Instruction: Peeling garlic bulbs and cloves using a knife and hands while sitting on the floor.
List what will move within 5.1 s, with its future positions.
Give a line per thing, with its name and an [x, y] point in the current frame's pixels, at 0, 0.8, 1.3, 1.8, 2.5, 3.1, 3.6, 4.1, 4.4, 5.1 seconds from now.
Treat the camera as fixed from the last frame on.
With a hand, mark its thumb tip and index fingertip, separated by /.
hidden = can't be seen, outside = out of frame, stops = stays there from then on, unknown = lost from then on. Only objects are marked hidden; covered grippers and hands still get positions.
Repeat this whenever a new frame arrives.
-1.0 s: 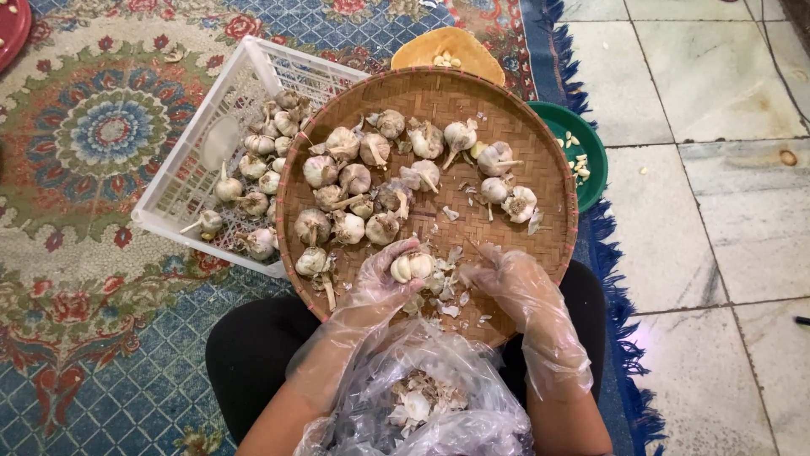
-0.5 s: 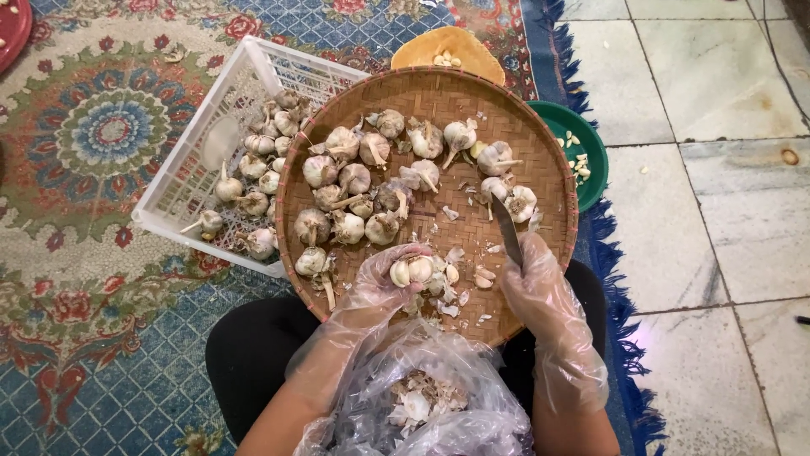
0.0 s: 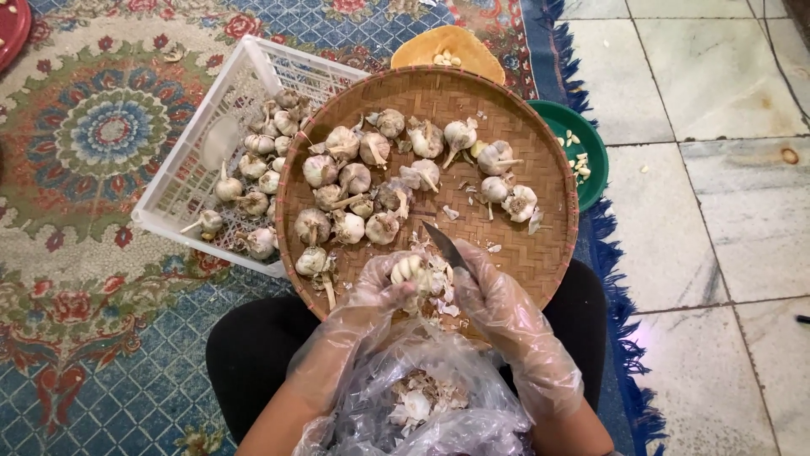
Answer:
small kitchen knife: [448, 250] [449, 263] [438, 297] [438, 299] [447, 264] [530, 240] [491, 266] [443, 299] [463, 295] [432, 279]
partly peeled garlic bulb: [408, 270] [421, 291] [417, 298] [415, 297] [425, 288] [404, 279] [423, 290] [424, 299] [430, 305] [421, 297]
left hand: [417, 294]/[424, 266] [430, 325]/[441, 300] [420, 323]/[430, 289] [396, 300]/[428, 301] [419, 331]/[449, 292] [397, 299]/[414, 271] [415, 337]/[434, 300] [424, 331]/[423, 298] [433, 315]/[453, 287] [461, 304]/[470, 273]
right hand: [458, 278]/[447, 247] [442, 297]/[427, 289] [418, 300]/[408, 282] [428, 321]/[418, 294] [419, 294]/[417, 276] [509, 262]/[503, 270] [439, 284]/[451, 263] [433, 322]/[414, 284] [451, 297]/[439, 288] [424, 306]/[425, 282]

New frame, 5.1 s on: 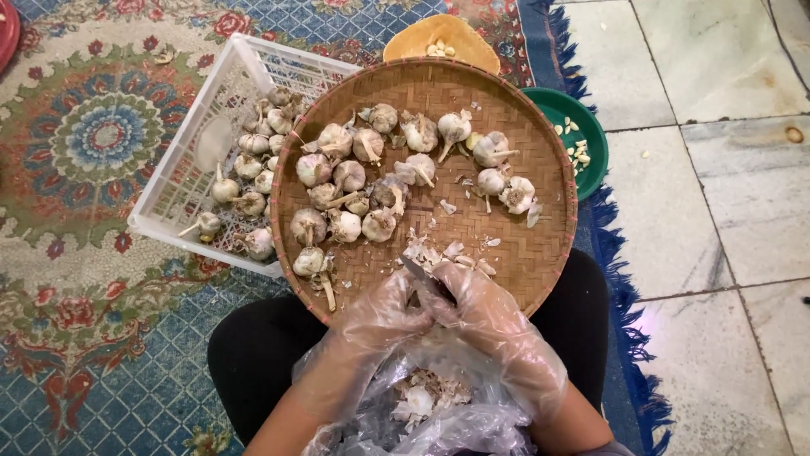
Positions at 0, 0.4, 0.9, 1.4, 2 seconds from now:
small kitchen knife: [427, 279] [463, 273] [438, 268] [448, 275] [459, 269]
partly peeled garlic bulb: [416, 298] [421, 285] [421, 280] [426, 285] [433, 301]
left hand: [456, 304]/[466, 272] [422, 296]/[434, 281] [434, 287]/[429, 271] [435, 291]/[436, 290] [437, 286]/[436, 292]
right hand: [419, 306]/[421, 282] [465, 287]/[449, 281] [436, 299]/[439, 281] [431, 307]/[425, 280] [430, 310]/[422, 291]

